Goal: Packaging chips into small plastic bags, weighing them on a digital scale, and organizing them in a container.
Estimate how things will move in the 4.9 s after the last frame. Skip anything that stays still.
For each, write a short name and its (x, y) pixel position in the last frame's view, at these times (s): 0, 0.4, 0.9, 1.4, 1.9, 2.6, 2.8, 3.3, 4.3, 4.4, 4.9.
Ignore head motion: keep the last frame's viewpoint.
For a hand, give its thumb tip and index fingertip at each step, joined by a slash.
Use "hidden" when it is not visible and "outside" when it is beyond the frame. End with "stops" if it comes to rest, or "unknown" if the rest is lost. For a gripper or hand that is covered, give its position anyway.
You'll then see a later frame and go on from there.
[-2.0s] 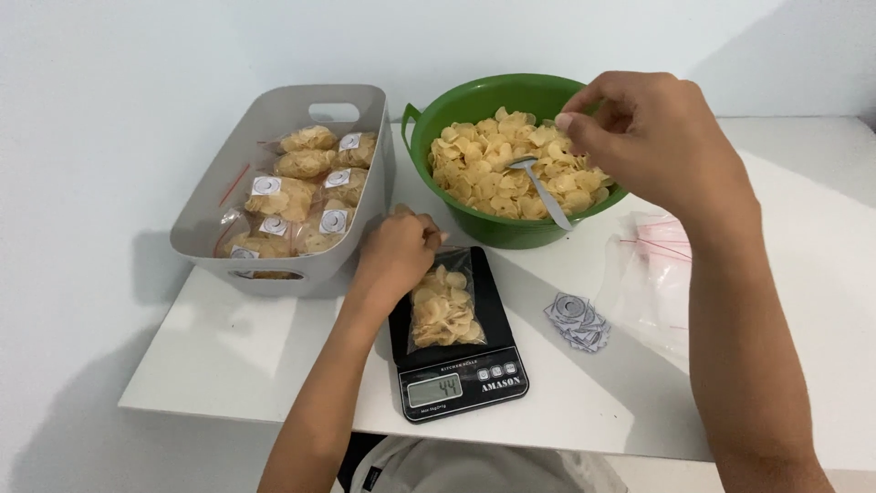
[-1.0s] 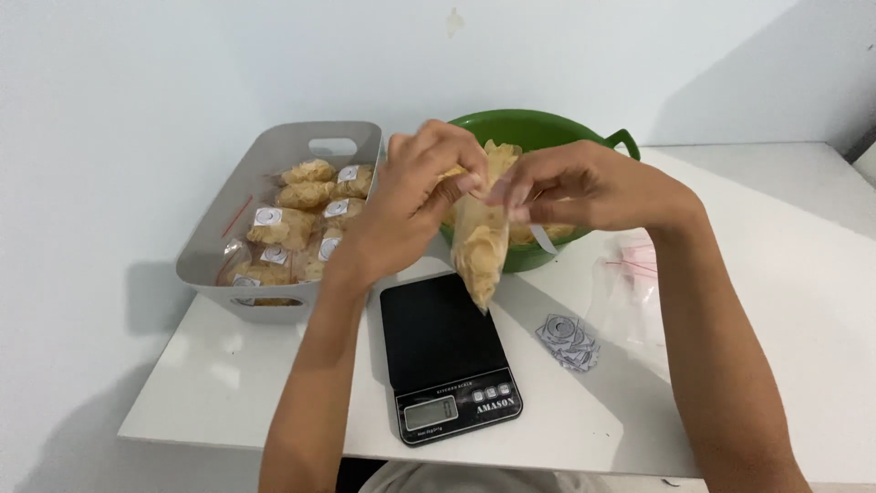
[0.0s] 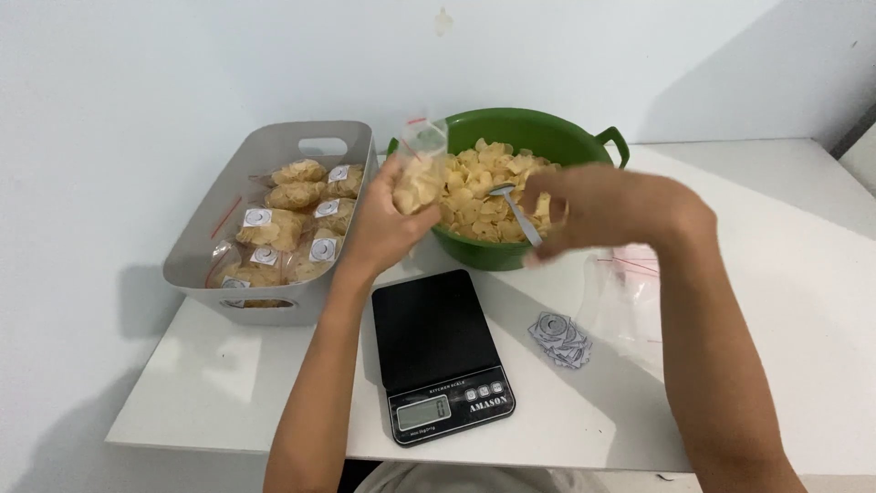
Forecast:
clear zip bag of chips: (418, 178) (405, 184) (399, 173) (412, 174) (417, 174) (415, 179) (417, 183) (444, 177) (436, 158) (425, 159) (391, 208)
metal spoon: (517, 212) (514, 177) (549, 124) (527, 155) (524, 157) (520, 158) (520, 154) (538, 116) (530, 81) (526, 124) (509, 194)
left hand: (442, 210)/(433, 165) (424, 165)/(423, 153) (420, 165)/(406, 132) (452, 179)/(419, 138) (458, 177)/(422, 141) (457, 178)/(410, 150) (460, 180)/(410, 155) (475, 179)/(426, 160) (471, 145)/(416, 133) (456, 138)/(419, 128) (397, 187)/(364, 161)
right hand: (542, 262)/(528, 215) (524, 205)/(525, 201) (583, 80)/(571, 105) (563, 114)/(545, 136) (542, 133)/(526, 150) (557, 136)/(536, 147) (561, 131)/(538, 142) (602, 82)/(574, 102) (569, 61)/(552, 65) (557, 106)/(529, 113) (529, 232)/(525, 219)

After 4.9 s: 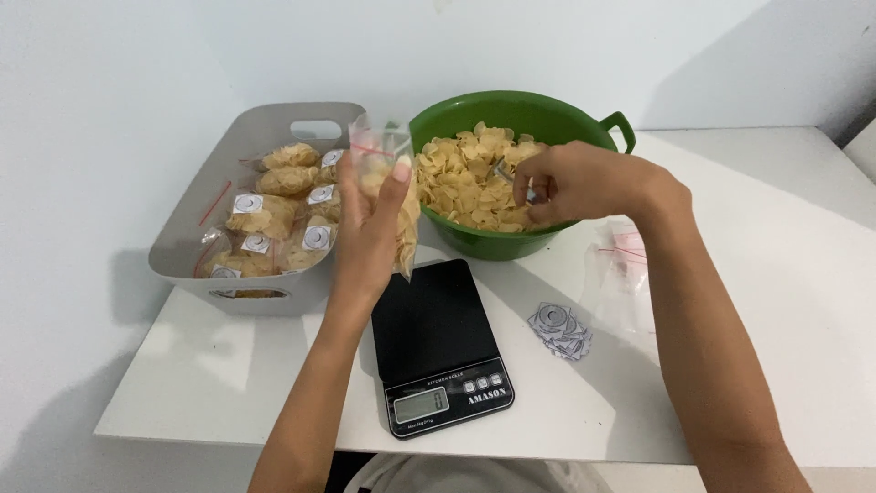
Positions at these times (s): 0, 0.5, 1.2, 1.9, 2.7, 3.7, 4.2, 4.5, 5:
clear zip bag of chips: (389, 196) (390, 206) (394, 232) (423, 297) (429, 313) stops
metal spoon: (515, 182) (522, 197) (517, 203) (510, 210) stops
left hand: (396, 174)/(359, 146) (429, 246)/(342, 173) (431, 263)/(351, 188) (449, 312)/(384, 282) (393, 284)/(373, 246) (412, 265)/(411, 249) (413, 252)/(418, 246) (415, 252)/(415, 255) (414, 255)/(417, 253)
right hand: (532, 221)/(527, 208) (523, 238)/(533, 216) (424, 201)/(415, 198) (427, 246)/(440, 240) (466, 194)/(467, 189) (528, 148)/(529, 152) (518, 158)/(520, 158) (518, 162)/(517, 161) (517, 165)/(514, 165)

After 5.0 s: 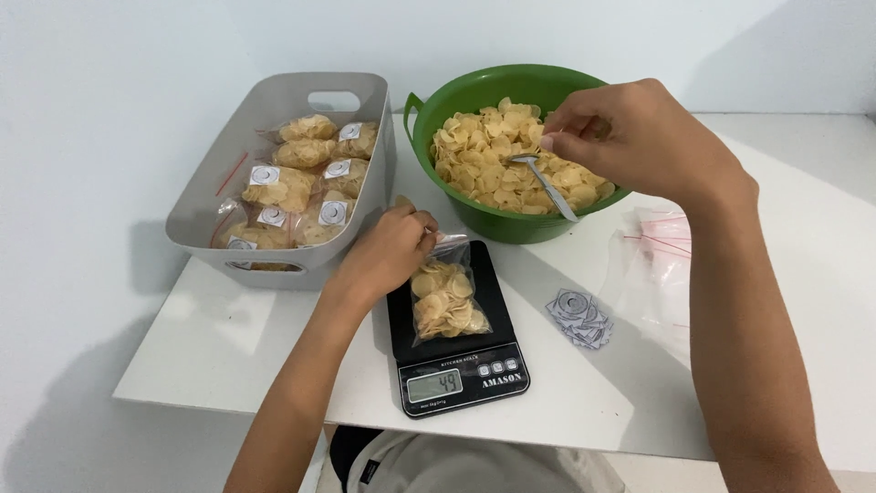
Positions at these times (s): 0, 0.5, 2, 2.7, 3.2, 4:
clear zip bag of chips: (446, 293) (447, 294) (450, 118) (435, 111) (446, 116) (447, 114)
metal spoon: (545, 183) (545, 183) (545, 183) (560, 135) (582, 114) (550, 128)
left hand: (433, 233)/(435, 231) (439, 243)/(439, 244) (488, 174)/(461, 68) (463, 164)/(431, 75) (484, 169)/(461, 78) (487, 146)/(452, 71)
right hand: (551, 141)/(546, 140) (546, 144)/(545, 147) (559, 116)/(561, 100) (556, 151)/(557, 136) (609, 54)/(592, 88) (582, 106)/(564, 116)

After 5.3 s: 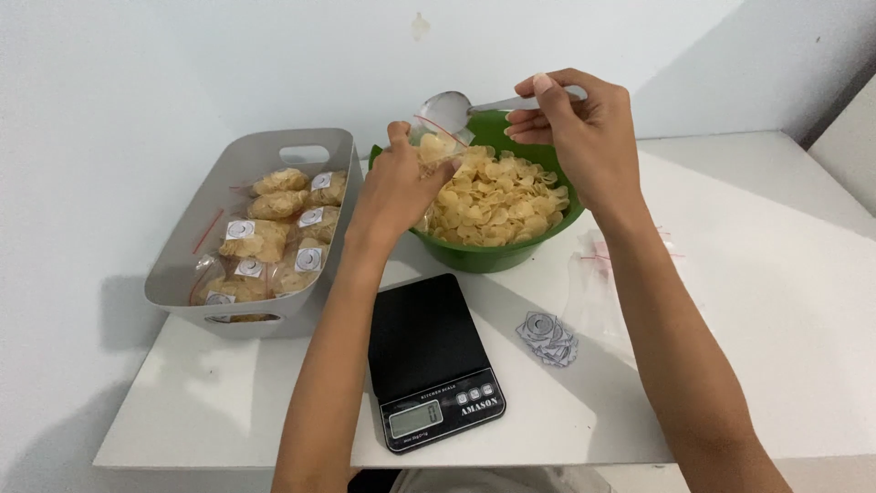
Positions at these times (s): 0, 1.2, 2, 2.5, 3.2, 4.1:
clear zip bag of chips: (434, 162) (395, 134) (409, 241) (407, 316) (417, 330) (414, 336)
metal spoon: (495, 105) (496, 201) (497, 218) (498, 228) stops
left hand: (456, 160)/(410, 132) (419, 114)/(369, 92) (445, 264)/(359, 200) (429, 315)/(370, 300) (439, 331)/(383, 329) (385, 274)/(400, 266)
right hand: (538, 77)/(516, 96) (523, 259)/(523, 234) (437, 207)/(425, 206) (414, 260)/(412, 269) (428, 277)/(434, 286) (515, 150)/(524, 165)

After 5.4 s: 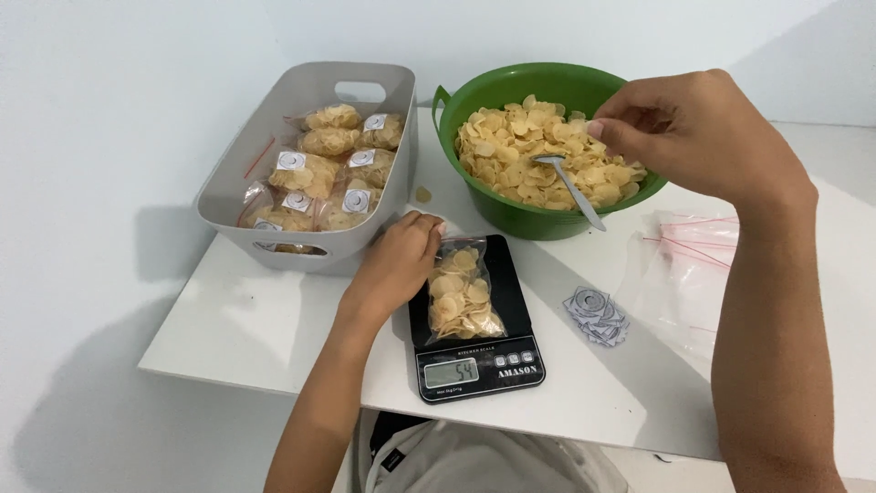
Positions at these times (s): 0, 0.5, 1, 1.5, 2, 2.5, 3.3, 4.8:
clear zip bag of chips: (461, 292) (463, 292) (472, 278) (530, 162) (557, 103) (512, 93) (505, 100) (485, 108)
metal spoon: (572, 188) (572, 188) (572, 188) (572, 188) (572, 188) (572, 188) (565, 123) (612, 74)
left hand: (436, 227)/(441, 232) (456, 233)/(448, 244) (477, 237)/(468, 245) (553, 81)/(550, 95) (568, 146)/outside (512, 152)/(494, 24) (519, 141)/(495, 86) (495, 140)/(458, 88)
right hand: (600, 127)/(596, 137) (596, 132)/(596, 139) (567, 153)/(563, 159) (560, 134)/(562, 143) (575, 84)/(595, 77) (592, 122)/(613, 74) (573, 117)/(562, 118) (694, 43)/(665, 59)

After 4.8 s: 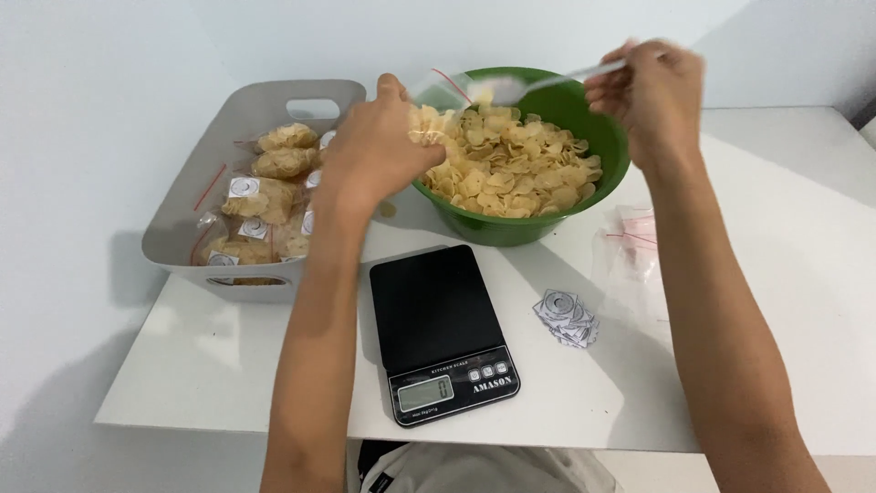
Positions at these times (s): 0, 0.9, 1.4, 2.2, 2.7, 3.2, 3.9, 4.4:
clear zip bag of chips: (430, 123) (431, 76) (412, 69) (442, 104) (429, 258) (438, 305) (427, 307) (427, 307)
metal spoon: (554, 79) (553, 94) (532, 173) (513, 191) stops
left hand: (445, 154)/(403, 103) (472, 70)/(421, 68) (455, 49)/(396, 50) (486, 98)/(390, 69) (414, 225)/(396, 244) (418, 268)/(400, 289) (384, 236)/(385, 247) (387, 230)/(391, 232)
right hand: (631, 43)/(605, 61) (572, 66)/(566, 76) (549, 209)/(547, 197) (463, 166)/(481, 124) (458, 245)/(445, 239) (458, 284)/(459, 286) (538, 131)/(545, 146) (595, 71)/(599, 100)

